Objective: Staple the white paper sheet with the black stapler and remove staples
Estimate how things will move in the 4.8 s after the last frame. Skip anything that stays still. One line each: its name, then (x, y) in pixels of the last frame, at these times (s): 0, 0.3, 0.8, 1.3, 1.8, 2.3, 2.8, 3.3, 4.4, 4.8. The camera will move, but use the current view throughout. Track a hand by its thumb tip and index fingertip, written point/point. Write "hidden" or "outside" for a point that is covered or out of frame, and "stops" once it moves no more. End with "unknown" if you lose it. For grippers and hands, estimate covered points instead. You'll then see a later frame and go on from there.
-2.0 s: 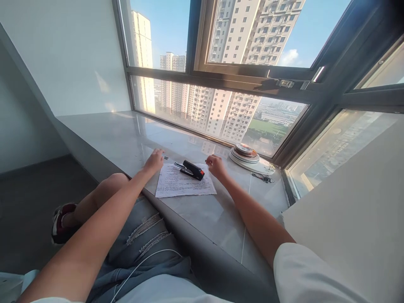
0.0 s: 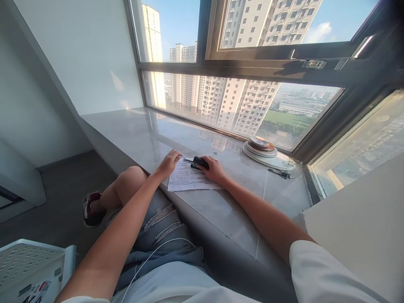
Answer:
black stapler: (201, 163) (199, 166) (200, 165) (200, 165) (201, 164) (201, 165) (208, 164) (208, 164) (208, 164) (208, 168)
white paper sheet with writing: (193, 178) (193, 178) (193, 178) (193, 178) (193, 178) (193, 178) (193, 178) (193, 178) (189, 180) (203, 178)
left hand: (180, 156)/(182, 157) (184, 160)/(187, 160) (186, 164)/(188, 164) (187, 164)/(188, 164) (182, 165)/(183, 162) (189, 172)/(192, 159) (167, 162)/(169, 160) (159, 160)/(162, 154) (175, 160)/(177, 157) (193, 164)/(197, 159)
right hand: (200, 166)/(199, 159) (197, 169)/(196, 161) (198, 168)/(196, 160) (198, 168)/(196, 160) (198, 168)/(196, 161) (197, 169)/(195, 162) (222, 150)/(218, 153) (199, 155)/(198, 150) (208, 159)/(206, 156) (207, 168)/(203, 165)

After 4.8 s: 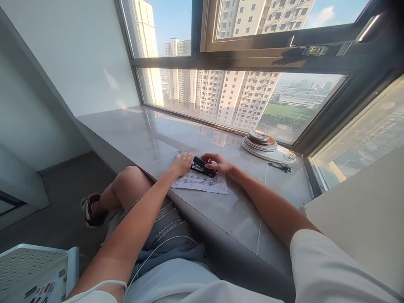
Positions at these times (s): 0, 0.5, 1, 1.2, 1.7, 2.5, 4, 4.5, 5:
black stapler: (204, 167) (223, 159) (224, 158) (221, 157) (220, 157) (220, 157) (209, 153) (201, 163) (201, 163)
left hand: (191, 162)/(196, 157) (188, 160)/(191, 157) (188, 160)/(190, 157) (188, 160)/(190, 157) (188, 160)/(190, 157) (188, 160)/(191, 157) (186, 160)/(192, 160) (185, 160)/(190, 161) (181, 155)/(186, 157)
right hand: (206, 166)/(201, 163) (228, 156)/(221, 153) (225, 152)/(223, 154) (218, 151)/(218, 155) (216, 153)/(214, 157) (214, 155)/(213, 159) (208, 153)/(208, 148) (207, 150)/(205, 159) (210, 155)/(207, 161)

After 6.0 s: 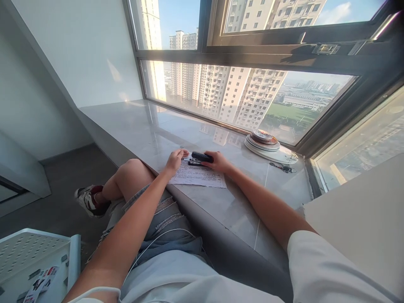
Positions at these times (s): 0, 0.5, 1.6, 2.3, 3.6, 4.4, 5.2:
black stapler: (201, 158) (195, 156) (204, 159) (204, 159) (204, 156) (206, 155) (209, 155)
left hand: (183, 150)/(188, 152) (184, 155)/(187, 151) (203, 148)/(199, 146) (184, 148)/(186, 149) (189, 153)/(191, 152) (190, 155)/(191, 155) (182, 159)/(184, 151)
right hand: (202, 162)/(201, 157) (202, 159)/(196, 155) (205, 154)/(204, 151) (222, 151)/(219, 151) (200, 158)/(198, 154) stops

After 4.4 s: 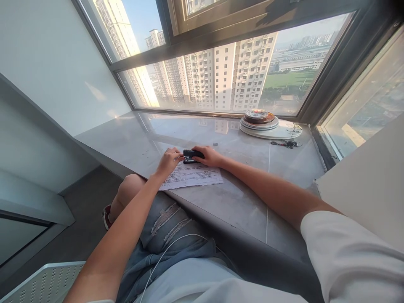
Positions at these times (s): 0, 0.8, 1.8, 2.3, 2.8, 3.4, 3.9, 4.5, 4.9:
black stapler: (193, 156) (194, 155) (161, 172) (161, 172) (161, 172) (184, 160) (173, 162) (188, 158) (191, 157)
left hand: (184, 156)/(185, 157) (177, 162)/(177, 153) (157, 161)/(160, 159) (148, 161)/(146, 159) (153, 162)/(153, 159) (185, 162)/(188, 158) (186, 161)/(188, 156) (182, 156)/(187, 153) (181, 159)/(186, 153)
right hand: (193, 158)/(191, 153) (193, 158)/(191, 154) (216, 146)/(214, 147) (187, 162)/(178, 152) (200, 152)/(194, 148) (206, 142)/(206, 144) (196, 157)/(194, 151) (205, 135)/(205, 148) (205, 139)/(205, 148)

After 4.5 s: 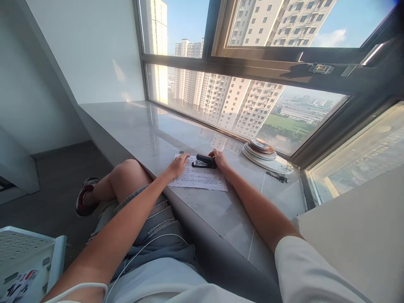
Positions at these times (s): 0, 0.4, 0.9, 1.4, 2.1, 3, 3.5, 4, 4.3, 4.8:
black stapler: (205, 161) (206, 160) (205, 162) (201, 161) (192, 157) (205, 166) (205, 166) (205, 166) (205, 166) (207, 162)
left hand: (188, 158)/(191, 157) (185, 160)/(191, 156) (187, 163)/(191, 157) (187, 162)/(189, 155) (183, 153)/(184, 153) (190, 160)/(192, 160) (179, 150)/(182, 149) (180, 153)/(183, 152) (181, 149)/(185, 147) (186, 155)/(188, 151)
right hand: (213, 146)/(209, 157) (212, 149)/(209, 157) (212, 150)/(210, 158) (202, 163)/(203, 159) (199, 158)/(195, 154) (189, 160)/(187, 160) (214, 156)/(217, 156) (213, 151)/(214, 154) (211, 152)/(209, 156) (200, 167)/(204, 165)

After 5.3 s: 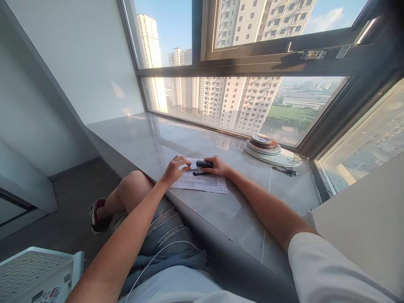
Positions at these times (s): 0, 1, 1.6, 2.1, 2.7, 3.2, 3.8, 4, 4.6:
black stapler: (204, 167) (202, 166) (203, 167) (204, 166) (200, 168) (196, 171) stops
left hand: (192, 167)/(192, 165) (192, 170)/(190, 170) (192, 170)/(190, 169) (187, 172)/(191, 171) (189, 174)/(190, 168) (190, 177)/(188, 169) (190, 181)/(197, 166) (190, 180)/(199, 164) (192, 179)/(195, 165)
right hand: (202, 170)/(208, 169) (202, 170)/(208, 168) (202, 170)/(207, 168) (202, 170)/(207, 168) (199, 172)/(206, 170) (194, 177)/(197, 174) (191, 182)/(192, 176) (191, 182)/(190, 176) (190, 183)/(191, 172)

